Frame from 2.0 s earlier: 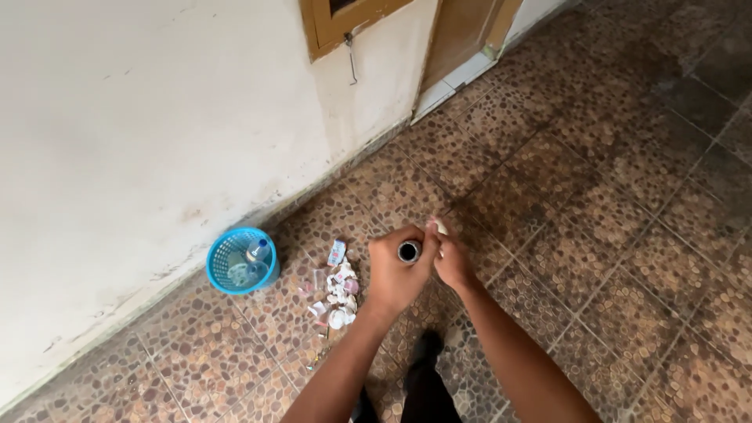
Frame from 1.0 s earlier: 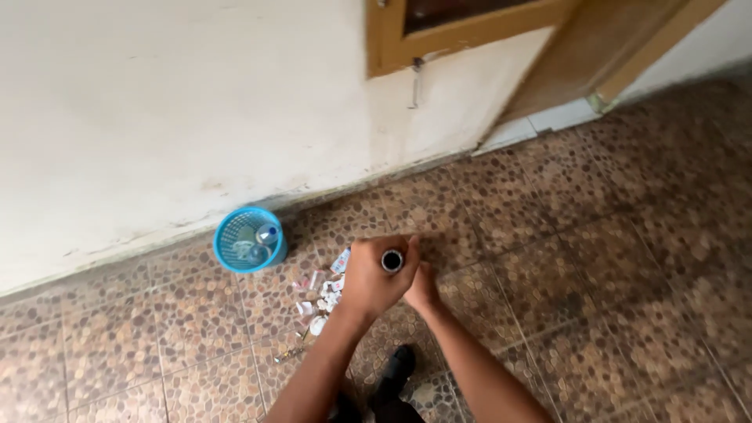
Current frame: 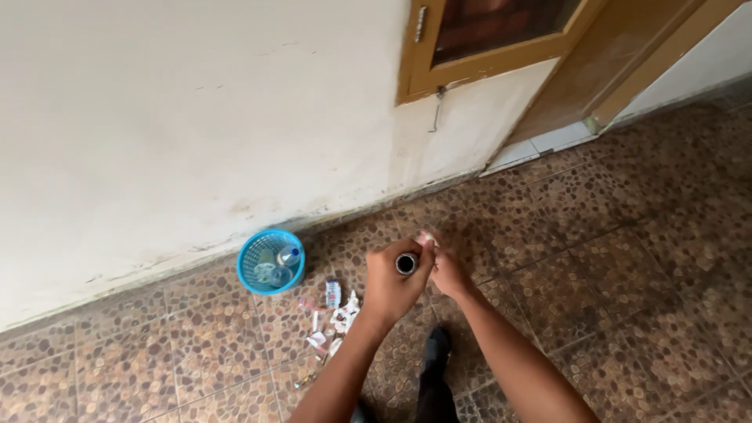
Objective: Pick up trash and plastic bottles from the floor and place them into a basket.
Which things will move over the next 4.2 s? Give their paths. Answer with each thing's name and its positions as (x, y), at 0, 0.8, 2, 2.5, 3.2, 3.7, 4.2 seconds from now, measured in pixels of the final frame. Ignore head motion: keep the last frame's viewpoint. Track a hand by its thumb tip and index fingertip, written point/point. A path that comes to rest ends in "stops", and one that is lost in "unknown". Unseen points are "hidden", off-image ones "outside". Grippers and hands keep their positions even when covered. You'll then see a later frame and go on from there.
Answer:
broom with pink bristles: (425, 251) (496, 196) (393, 235) (338, 280) (307, 310) (284, 337) (286, 386)
pile of crumpled white paper and wrappers: (341, 322) (341, 322) (341, 322) (341, 322) (315, 368) (295, 376) outside
left hand: (431, 245)/(426, 257) (510, 183)/(508, 189) (378, 228)/(384, 238) (311, 283)/(315, 295) (260, 321)/(267, 333) (238, 324)/(240, 337) (217, 412)/outside
right hand: (427, 251)/(426, 241) (489, 210)/(482, 200) (396, 244)/(394, 244) (347, 282)/(345, 280) (333, 303)/(324, 294) (298, 317)/(302, 306) (313, 346)/(313, 335)

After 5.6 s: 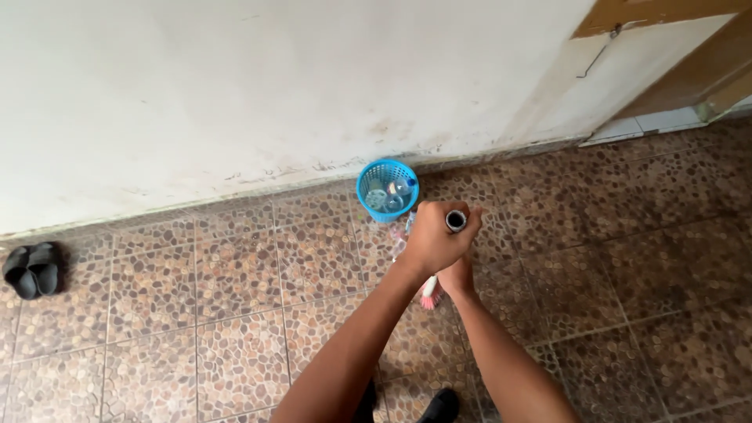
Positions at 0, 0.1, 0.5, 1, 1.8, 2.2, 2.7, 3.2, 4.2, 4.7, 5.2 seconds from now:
broom with pink bristles: (439, 261) (434, 257) (435, 258) (425, 268) (415, 261) (454, 255) (480, 209) (453, 191) (441, 195) (452, 199) (463, 176)
pile of crumpled white paper and wrappers: (401, 249) (393, 248) (418, 276) (394, 236) (380, 237) (395, 236) (395, 236) (422, 243) (425, 238) (394, 221) (419, 204)
pinkish plastic cup: (397, 233) (390, 228) (388, 231) (380, 217) stops
left hand: (481, 212)/(464, 228) (475, 208)/(458, 223) (456, 199)/(439, 220) (478, 222)/(454, 236) (459, 219)/(440, 233) (484, 211)/(469, 225) (500, 163)/(489, 186) (486, 107)/(475, 137) (455, 124)/(451, 150) (464, 141)/(461, 159) (480, 151)/(477, 163)
right hand: (431, 242)/(439, 228) (426, 234)/(435, 220) (432, 258)/(439, 257) (420, 267)/(424, 272) (420, 252)/(425, 243) (457, 254)/(458, 249) (469, 224)/(467, 215) (430, 205)/(434, 207) (424, 208)/(422, 207) (436, 205)/(434, 205) (455, 190)/(449, 186)

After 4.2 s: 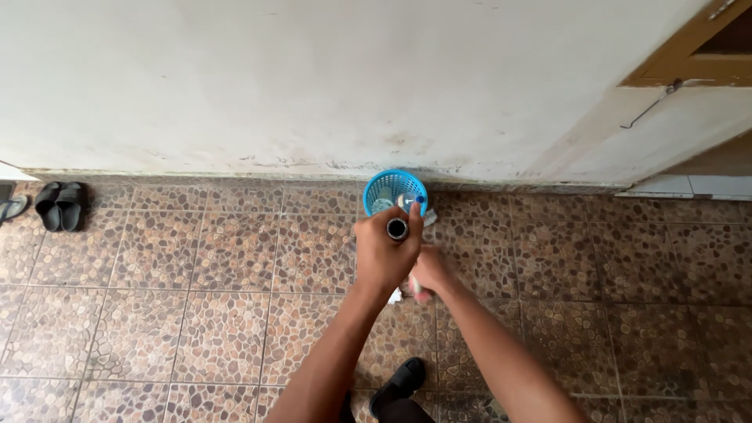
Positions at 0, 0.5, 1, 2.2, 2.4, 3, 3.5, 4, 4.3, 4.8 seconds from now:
broom with pink bristles: (412, 258) (420, 268) (450, 237) (452, 252) (450, 259) (383, 275) (392, 288) (454, 334) (463, 322) (504, 318)
pile of crumpled white paper and wrappers: (394, 293) (357, 274) (380, 268) (380, 268) (380, 268) (341, 274) (346, 277) (372, 287) stops
small blue and white carton: (430, 217) (430, 217) (430, 217) hidden hidden hidden (366, 255) (376, 261) stops
left hand: (418, 205)/(411, 229) (424, 226)/(418, 242) (449, 234)/(444, 246) (469, 212)/(456, 228) (460, 217)/(448, 234) (388, 237)/(375, 250) (397, 265)/(388, 258) (483, 330)/(470, 325) (494, 314)/(477, 306) (518, 326)/(508, 320)
right hand: (405, 257)/(404, 254) (415, 259)/(415, 258) (451, 239)/(447, 233) (430, 253)/(432, 253) (439, 258)/(442, 272) (381, 262)/(383, 253) (404, 269)/(408, 250) (446, 304)/(459, 285) (456, 295)/(458, 287) (504, 308)/(503, 301)

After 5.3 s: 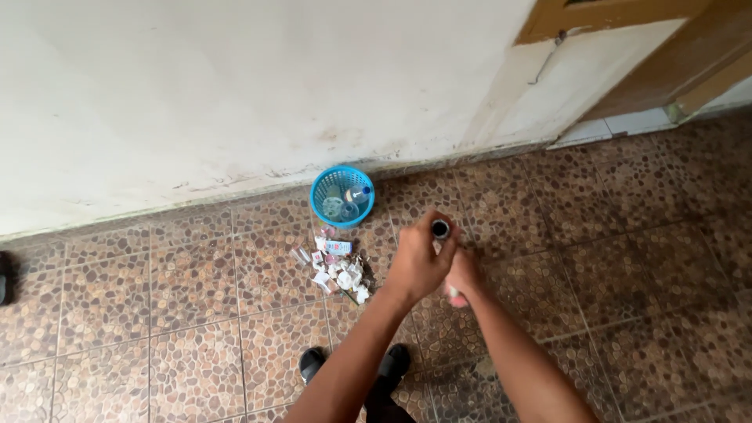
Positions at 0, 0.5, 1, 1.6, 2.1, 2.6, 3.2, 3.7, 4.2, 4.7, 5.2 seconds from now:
broom with pink bristles: (450, 258) (406, 230) (414, 245) (404, 249) (386, 217) (421, 240) (470, 263) (489, 226) (470, 173) (463, 137) (494, 85)
small crumpled white tissue: hidden hidden hidden hidden hidden (365, 255) (407, 264) (407, 264) hidden hidden hidden
left hand: (456, 232)/(451, 230) (407, 212)/(399, 199) (414, 216)/(405, 209) (408, 198)/(394, 214) (394, 173)/(380, 186) (427, 196)/(413, 209) (516, 221)/(501, 221) (541, 178)/(530, 162) (516, 98)/(507, 85) (503, 69)/(499, 55) (526, 23)/(523, 11)
right hand: (441, 249)/(441, 250) (381, 232)/(384, 215) (401, 228)/(400, 222) (389, 240)/(395, 223) (358, 219)/(365, 210) (400, 236)/(406, 224) (462, 256)/(467, 247) (483, 220)/(489, 220) (465, 168)/(479, 149) (466, 133)/(478, 105) (493, 93)/(494, 73)

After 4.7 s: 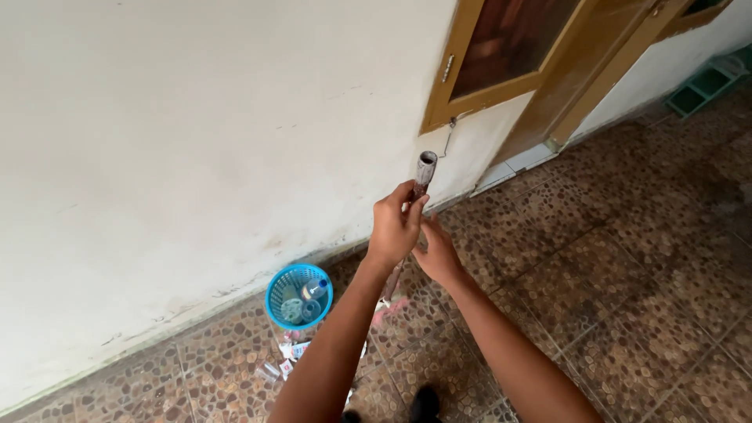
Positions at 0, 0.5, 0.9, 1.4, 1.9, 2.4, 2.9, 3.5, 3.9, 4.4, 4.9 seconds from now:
broom with pink bristles: (405, 248) (415, 202) (420, 180) (419, 167) (414, 153) (401, 152) (397, 150) (398, 153) stops
left hand: (425, 197)/(417, 184) (430, 145)/(424, 134) (435, 117)/(428, 108) (432, 104)/(428, 95) (418, 93)/(412, 56) (399, 93)/(391, 59) (393, 90)/(385, 55) (397, 95)/(386, 58) (397, 93)/(380, 58) (380, 111)/(375, 83) (387, 146)/(383, 153)
right hand: (406, 241)/(409, 215) (418, 194)/(413, 176) (441, 118)/(442, 84) (442, 89)/(438, 56) (422, 89)/(415, 57) (404, 95)/(397, 54) (403, 90)/(391, 52) (397, 94)/(392, 57) (411, 92)/(402, 50) (417, 104)/(413, 72) (424, 132)/(431, 134)

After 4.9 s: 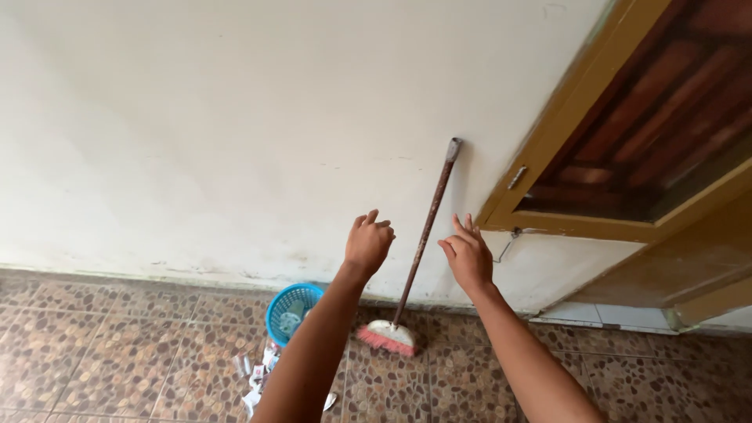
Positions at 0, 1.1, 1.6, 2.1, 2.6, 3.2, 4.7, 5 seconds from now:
left hand: (391, 236)/(386, 240) (228, 379)/(219, 340) outside/(191, 389) outside/(190, 418) outside/(165, 415) outside/(113, 391) outside outside/(260, 422)
right hand: (441, 240)/(450, 246) (323, 366)/(326, 339) (326, 379)/(324, 354) (335, 389)/(330, 367) (304, 383)/(298, 357) (243, 364)/(240, 337) (279, 415)/(272, 395) (280, 419)/(273, 398)

